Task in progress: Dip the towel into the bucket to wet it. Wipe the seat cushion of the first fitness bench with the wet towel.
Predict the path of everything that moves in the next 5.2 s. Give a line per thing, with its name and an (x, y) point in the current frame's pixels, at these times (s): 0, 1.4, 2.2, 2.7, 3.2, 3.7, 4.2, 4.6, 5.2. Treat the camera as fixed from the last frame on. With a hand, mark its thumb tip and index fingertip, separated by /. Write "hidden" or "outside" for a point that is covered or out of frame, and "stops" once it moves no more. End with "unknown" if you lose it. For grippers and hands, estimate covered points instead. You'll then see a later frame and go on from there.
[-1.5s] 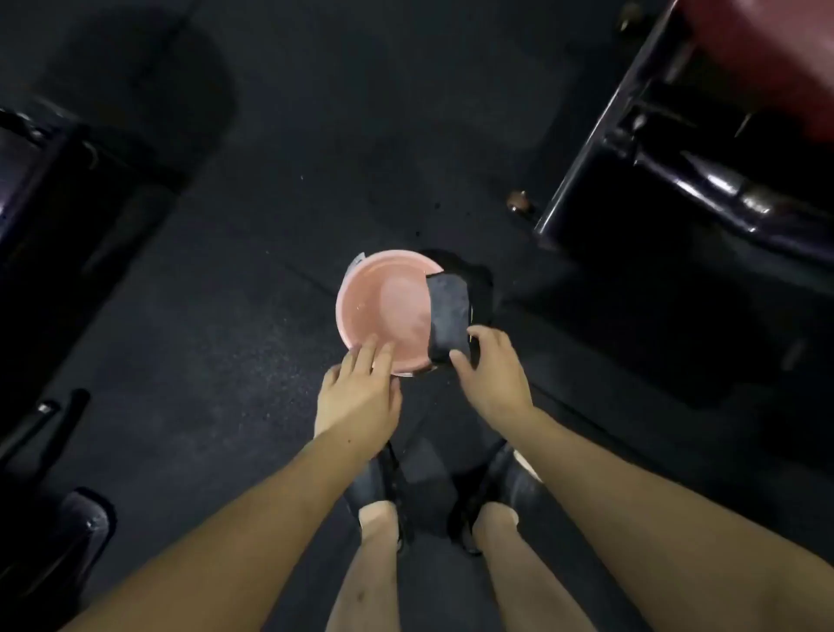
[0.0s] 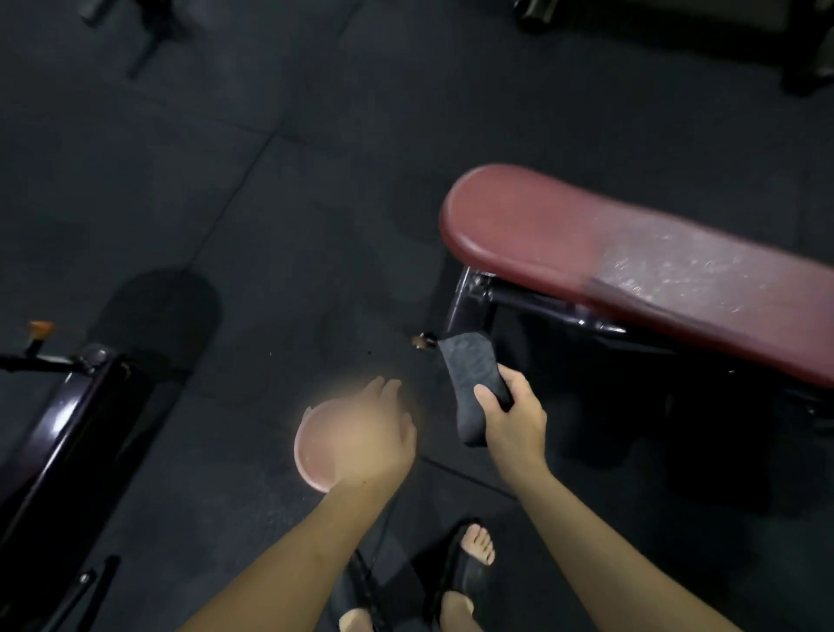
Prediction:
dark grey towel: (473, 381) (508, 190) (488, 192) (511, 206) (496, 180) (469, 180) (458, 184) (467, 210) (494, 197)
left hand: (402, 414)/(393, 381) (466, 220)/(460, 200) (465, 236)/(449, 200) (466, 231)/(451, 197) (466, 231)/(451, 197) (443, 225)/(440, 208) (432, 231)/(426, 215) (434, 238)/(433, 218) (450, 226)/(448, 207)
right hand: (482, 386)/(491, 365) (515, 187)/(525, 168) (491, 191)/(502, 169) (517, 202)/(520, 181) (497, 179)/(502, 161) (473, 173)/(472, 161) (461, 174)/(458, 164) (471, 207)/(464, 192) (496, 191)/(497, 178)

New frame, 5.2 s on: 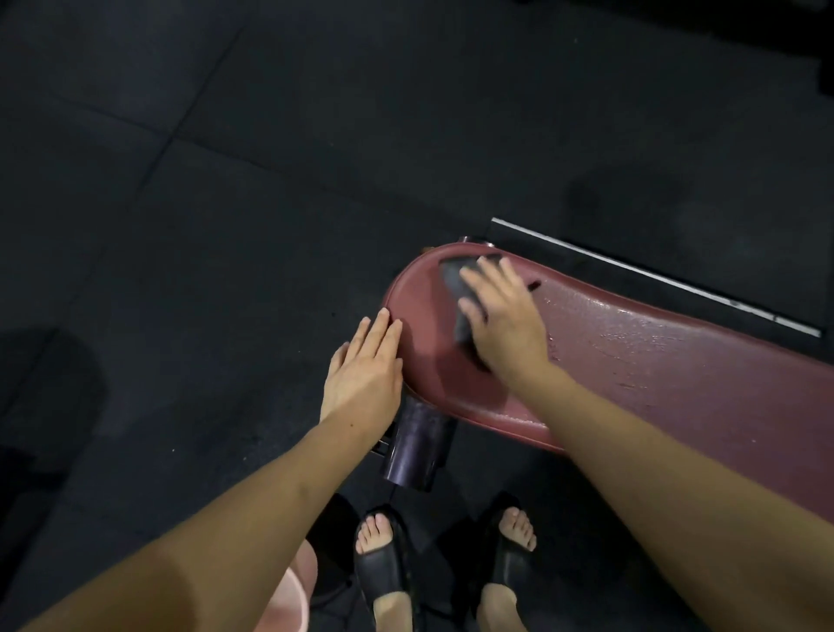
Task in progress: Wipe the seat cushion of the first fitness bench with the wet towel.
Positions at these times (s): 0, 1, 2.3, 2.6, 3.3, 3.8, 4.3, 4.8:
dark grey towel: (464, 300) (541, 293) (508, 334) (498, 361) (475, 308) (443, 285) (471, 333) (532, 426)
left hand: (392, 356)/(391, 317) (436, 312)/(436, 282) (419, 317)/(434, 286) (414, 322)/(424, 294) (392, 331)/(405, 305) (386, 361)/(387, 323) (383, 350)/(385, 318) (463, 347)/(472, 331)
right hand: (467, 297)/(468, 270) (547, 295)/(551, 274) (506, 324)/(499, 298) (498, 353)/(492, 325) (478, 299)/(474, 271) (438, 266)/(425, 247) (466, 323)/(455, 300) (527, 418)/(512, 393)

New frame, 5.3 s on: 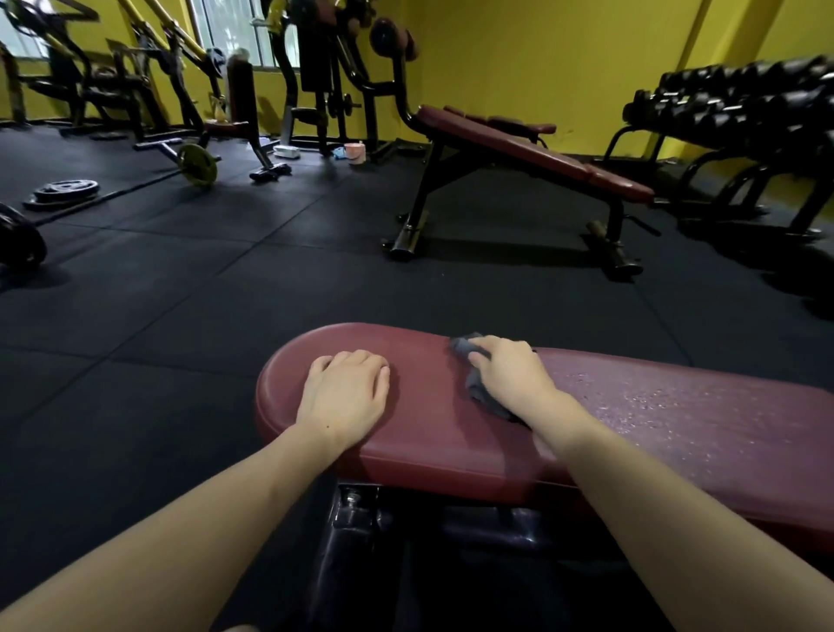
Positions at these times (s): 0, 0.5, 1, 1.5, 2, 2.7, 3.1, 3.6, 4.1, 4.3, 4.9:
dark grey towel: (477, 378) (463, 359) (468, 358) (474, 389) (471, 416) (519, 439) (485, 423) (472, 405) (544, 425) (540, 421) (672, 453)
left hand: (378, 365)/(382, 367) (417, 364)/(422, 360) (414, 364)/(420, 366) (408, 369)/(414, 368) (411, 385)/(418, 376) (412, 390)/(419, 378) (412, 388)/(418, 377) (417, 386)/(422, 376) (432, 390)/(441, 387) (438, 391)/(443, 390) (582, 413)/(584, 406)
right hand: (476, 355)/(469, 344) (463, 338)/(458, 337) (474, 354)/(470, 354) (483, 383)/(476, 375) (484, 409)/(475, 400) (530, 433)/(520, 413) (486, 416)/(490, 393) (482, 403)/(482, 387) (548, 414)/(555, 394) (545, 410)/(553, 395) (687, 448)/(676, 422)

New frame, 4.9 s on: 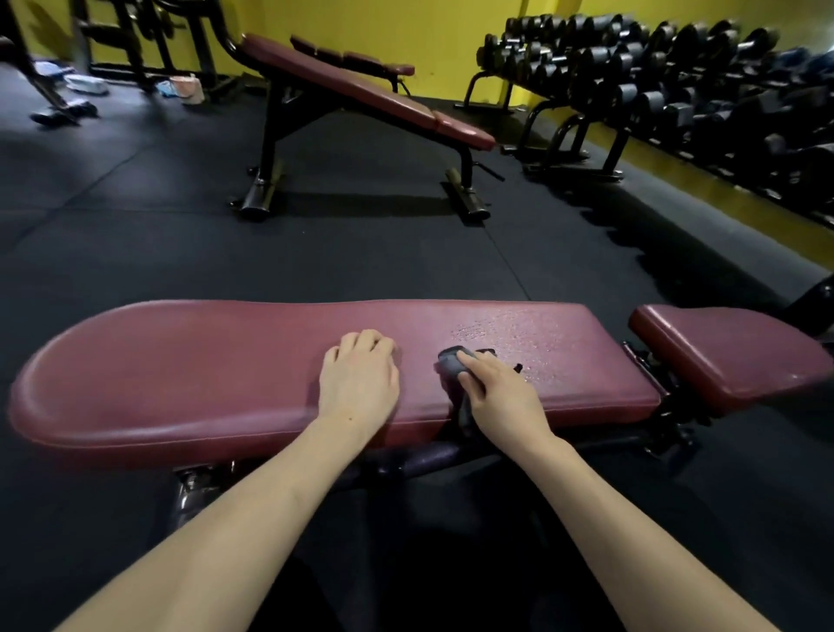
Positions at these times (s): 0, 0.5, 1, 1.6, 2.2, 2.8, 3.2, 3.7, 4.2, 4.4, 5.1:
dark grey towel: (457, 379) (454, 359) (462, 366) (460, 365) (503, 387) (489, 344) (478, 324) (494, 324) (534, 326) (511, 326) (565, 320)
left hand: (383, 359)/(389, 352) (405, 351)/(400, 340) (400, 356)/(392, 338) (390, 357)/(398, 344) (410, 359)/(407, 351) (451, 347)/(444, 329) (451, 346)/(445, 329) (463, 347)/(458, 326) (489, 342)/(482, 328) stops
right hand: (466, 373)/(462, 352) (459, 349)/(446, 329) (461, 358)/(441, 338) (463, 356)/(450, 337) (505, 379)/(496, 356) (491, 334)/(480, 317) (480, 302)/(472, 292) (496, 301)/(490, 292) (537, 308)/(531, 306) (511, 307)/(501, 297) (568, 302)/(557, 292)

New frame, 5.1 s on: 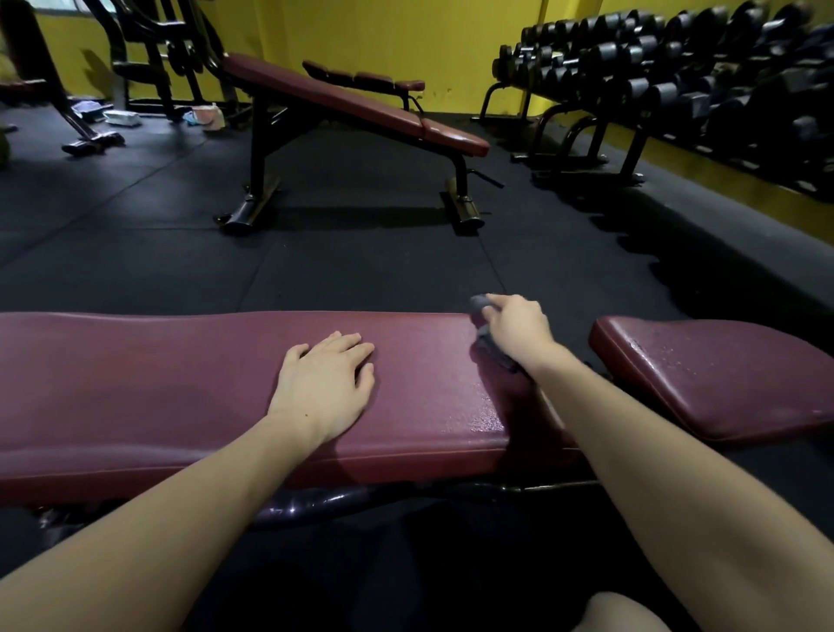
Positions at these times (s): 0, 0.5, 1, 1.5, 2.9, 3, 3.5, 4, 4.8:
dark grey towel: (486, 334) (490, 337) (511, 371) (496, 414) (443, 415) (435, 414) (495, 409) (543, 389) (673, 370)
left hand: (365, 362)/(370, 344) (364, 363)/(369, 345) (371, 364)/(373, 353) (357, 382)/(363, 373) (370, 389)/(366, 386) (372, 390)/(368, 389) (376, 392)/(374, 385) (459, 386)/(452, 381) (638, 376)/(622, 350)
right hand: (487, 312)/(478, 301) (491, 312)/(491, 300) (512, 352)/(510, 336) (501, 395)/(487, 378) (450, 414)/(450, 401) (440, 413)/(442, 393) (503, 403)/(504, 389) (546, 382)/(535, 366) (676, 360)/(655, 340)

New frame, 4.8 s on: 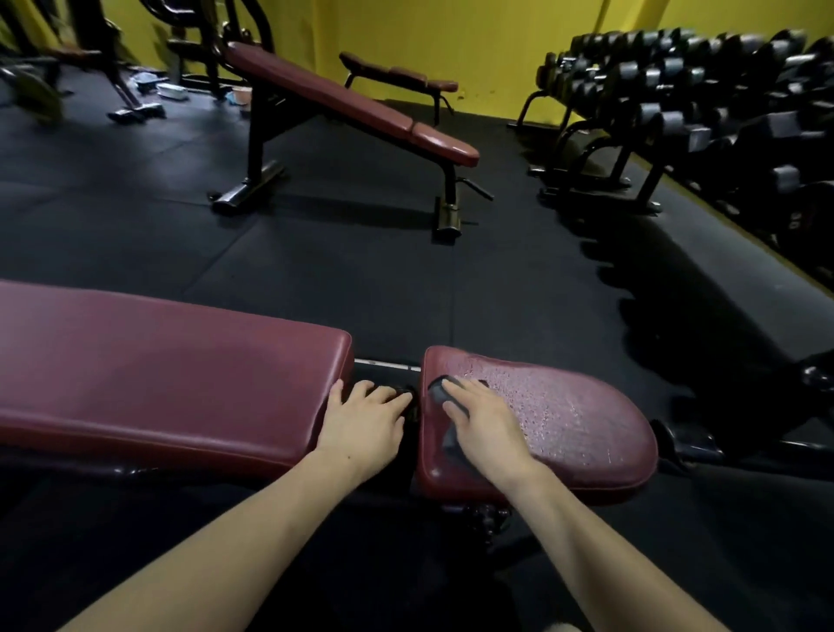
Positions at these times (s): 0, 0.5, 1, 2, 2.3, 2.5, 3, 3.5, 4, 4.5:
dark grey towel: (448, 410) (439, 404) (444, 372) (418, 414) (432, 471) (420, 425) (447, 386) (482, 444) (482, 375) (518, 374)
left hand: (402, 409)/(409, 382) (403, 426)/(415, 397) (408, 428)/(421, 398) (368, 414)/(381, 407) (359, 424)/(366, 416) (354, 428)/(360, 421) (357, 420)/(362, 413) (408, 406)/(421, 387) (445, 384)/(447, 363) (456, 373)/(457, 354)
right hand: (449, 401)/(446, 378) (440, 397)/(431, 378) (443, 357)/(439, 345) (406, 389)/(398, 387) (410, 462)/(409, 459) (408, 400)/(399, 399) (445, 361)/(437, 356) (478, 441)/(488, 409) (481, 356)/(477, 353) (499, 367)/(494, 372)

